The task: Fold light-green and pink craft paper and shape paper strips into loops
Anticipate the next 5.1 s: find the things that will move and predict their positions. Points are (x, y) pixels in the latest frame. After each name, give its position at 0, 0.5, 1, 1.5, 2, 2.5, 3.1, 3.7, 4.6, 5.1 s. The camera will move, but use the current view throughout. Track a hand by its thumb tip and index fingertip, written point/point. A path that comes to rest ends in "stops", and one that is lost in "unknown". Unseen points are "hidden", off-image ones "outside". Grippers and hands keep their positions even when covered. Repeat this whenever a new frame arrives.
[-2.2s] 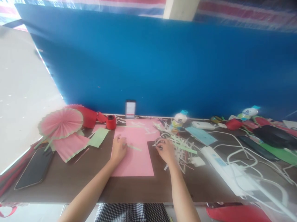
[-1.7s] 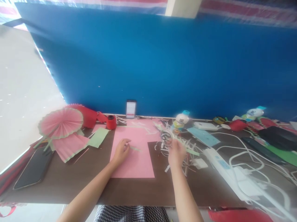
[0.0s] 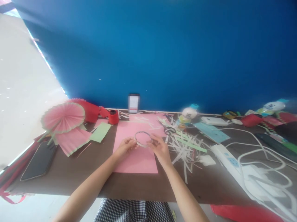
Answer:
thin white tape roll: (143, 139) (142, 138) (138, 141) (146, 145) (146, 151) (156, 141) (157, 146) (140, 144) stops
light-green paper strip: (136, 144) (136, 144) (136, 144) (136, 144) (136, 144) (136, 144) (136, 142) (133, 135) stops
left hand: (136, 141)/(136, 141) (140, 145)/(142, 144) (142, 149)/(145, 148) (140, 147)/(144, 148) (141, 147)/(145, 149) (126, 139)/(123, 139) (128, 135)/(130, 133) (132, 136)/(135, 134) (134, 138)/(137, 136) (129, 134)/(132, 133)
right hand: (150, 143)/(150, 138) (148, 145)/(148, 140) (146, 150)/(142, 145) (154, 144)/(152, 137) (149, 145)/(148, 145) (166, 136)/(165, 136) (151, 145)/(151, 147) (136, 136)/(137, 139) (136, 137)/(136, 138) (137, 139)/(136, 135)

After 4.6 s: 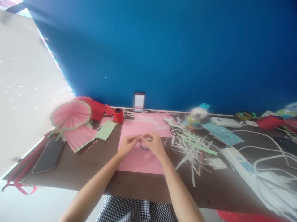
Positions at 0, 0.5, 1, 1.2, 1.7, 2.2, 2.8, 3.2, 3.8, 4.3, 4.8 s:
thin white tape roll: (145, 144) (145, 142) (148, 138) (148, 138) (147, 139) (147, 140) (149, 140) (149, 140) hidden hidden hidden
light-green paper strip: (140, 136) (139, 135) (138, 133) (138, 133) (138, 134) (136, 134) (138, 137) (138, 137) (136, 142) (135, 135) (134, 135)
left hand: (140, 138)/(143, 136) (134, 134)/(137, 132) (133, 132)/(136, 131) (133, 131)/(136, 131) (133, 132)/(135, 131) (138, 136)/(140, 133) (135, 139)/(140, 135) (136, 139)/(140, 135) (134, 133)/(139, 134) (131, 130)/(136, 129) (131, 129)/(136, 128)
right hand: (142, 137)/(142, 138) (143, 139)/(142, 134) (146, 138)/(141, 135) (147, 139)/(141, 136) (146, 138)/(141, 136) (145, 137)/(141, 137) (149, 136)/(146, 136) (148, 136)/(145, 136) (144, 138)/(141, 138) (144, 141)/(138, 138) (143, 142)/(137, 138)

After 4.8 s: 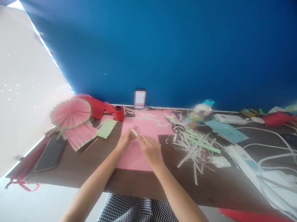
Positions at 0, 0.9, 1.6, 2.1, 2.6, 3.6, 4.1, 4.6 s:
light-green paper strip: (135, 133) (133, 132) (133, 132) (132, 132) (132, 133) (129, 131) (129, 131) (127, 130)
left hand: (131, 127)/(137, 126) (131, 128)/(135, 125) (130, 128)/(134, 124) (130, 128)/(135, 126) (128, 127)/(131, 122) (121, 124)/(123, 119) (120, 123)/(122, 118) (133, 128)/(136, 126)
right hand: (144, 140)/(138, 136) (141, 140)/(137, 138) (138, 141)/(136, 139) (139, 141)/(137, 140) (137, 141)/(134, 137) (142, 141)/(136, 135) stops

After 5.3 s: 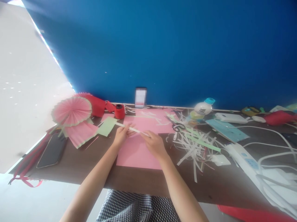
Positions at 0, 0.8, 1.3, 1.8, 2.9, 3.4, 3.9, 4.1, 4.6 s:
thin white tape roll: (147, 135) (148, 138) (146, 139) (153, 133) hidden (176, 139) stops
light-green paper strip: (127, 126) (126, 132) (125, 135) (134, 127) (139, 138) (150, 125) (150, 126) (142, 126) (142, 137)
left hand: (129, 124)/(132, 123) (138, 134)/(139, 129) (140, 137)/(141, 137) (133, 127)/(135, 127) (133, 127)/(134, 127) (143, 136)/(144, 136) (144, 139)/(147, 143) (142, 137)/(145, 139) (140, 139)/(144, 138)
right hand: (145, 136)/(139, 134) (145, 134)/(142, 134) (143, 135)/(140, 136) (157, 129)/(155, 125) (162, 127)/(168, 123) (147, 131)/(147, 132) (147, 131)/(147, 128) (146, 133)/(146, 130) (145, 137)/(142, 137)

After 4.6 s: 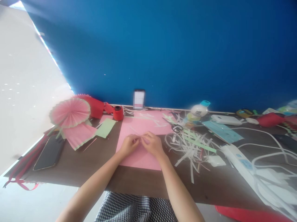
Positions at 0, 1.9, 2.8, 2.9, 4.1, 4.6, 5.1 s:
light-green paper strip: (140, 138) (148, 145) (146, 149) (146, 145) (138, 144) hidden hidden
large pink paper sheet: (139, 144) (139, 144) (142, 132) (145, 132) (149, 133) stops
left hand: (138, 140)/(142, 140) (124, 131)/(121, 129) (129, 127)/(126, 120) (133, 135)/(131, 127) (131, 144)/(132, 123) stops
right hand: (143, 138)/(140, 138) (148, 132)/(148, 133) (145, 135)/(146, 136) (145, 133)/(146, 135) (131, 141)/(132, 145) stops

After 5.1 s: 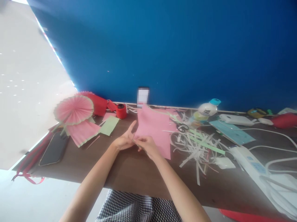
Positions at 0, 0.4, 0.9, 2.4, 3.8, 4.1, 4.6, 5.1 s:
light-green paper strip: hidden hidden (145, 149) (139, 142) (141, 144) (141, 144) stops
left hand: (135, 144)/(136, 122) (136, 143)/(137, 121) (134, 141)/(135, 121) (139, 137)/(136, 122) (141, 140)/(140, 131) (139, 140)/(139, 130) (137, 138)/(135, 128) (140, 143)/(143, 134)
right hand: (134, 140)/(136, 143) (135, 141)/(135, 143) (137, 140)/(137, 142) (137, 139)/(139, 142) (140, 143)/(142, 144) (142, 143)/(145, 145) (143, 146)/(145, 146) (142, 146)/(145, 147)

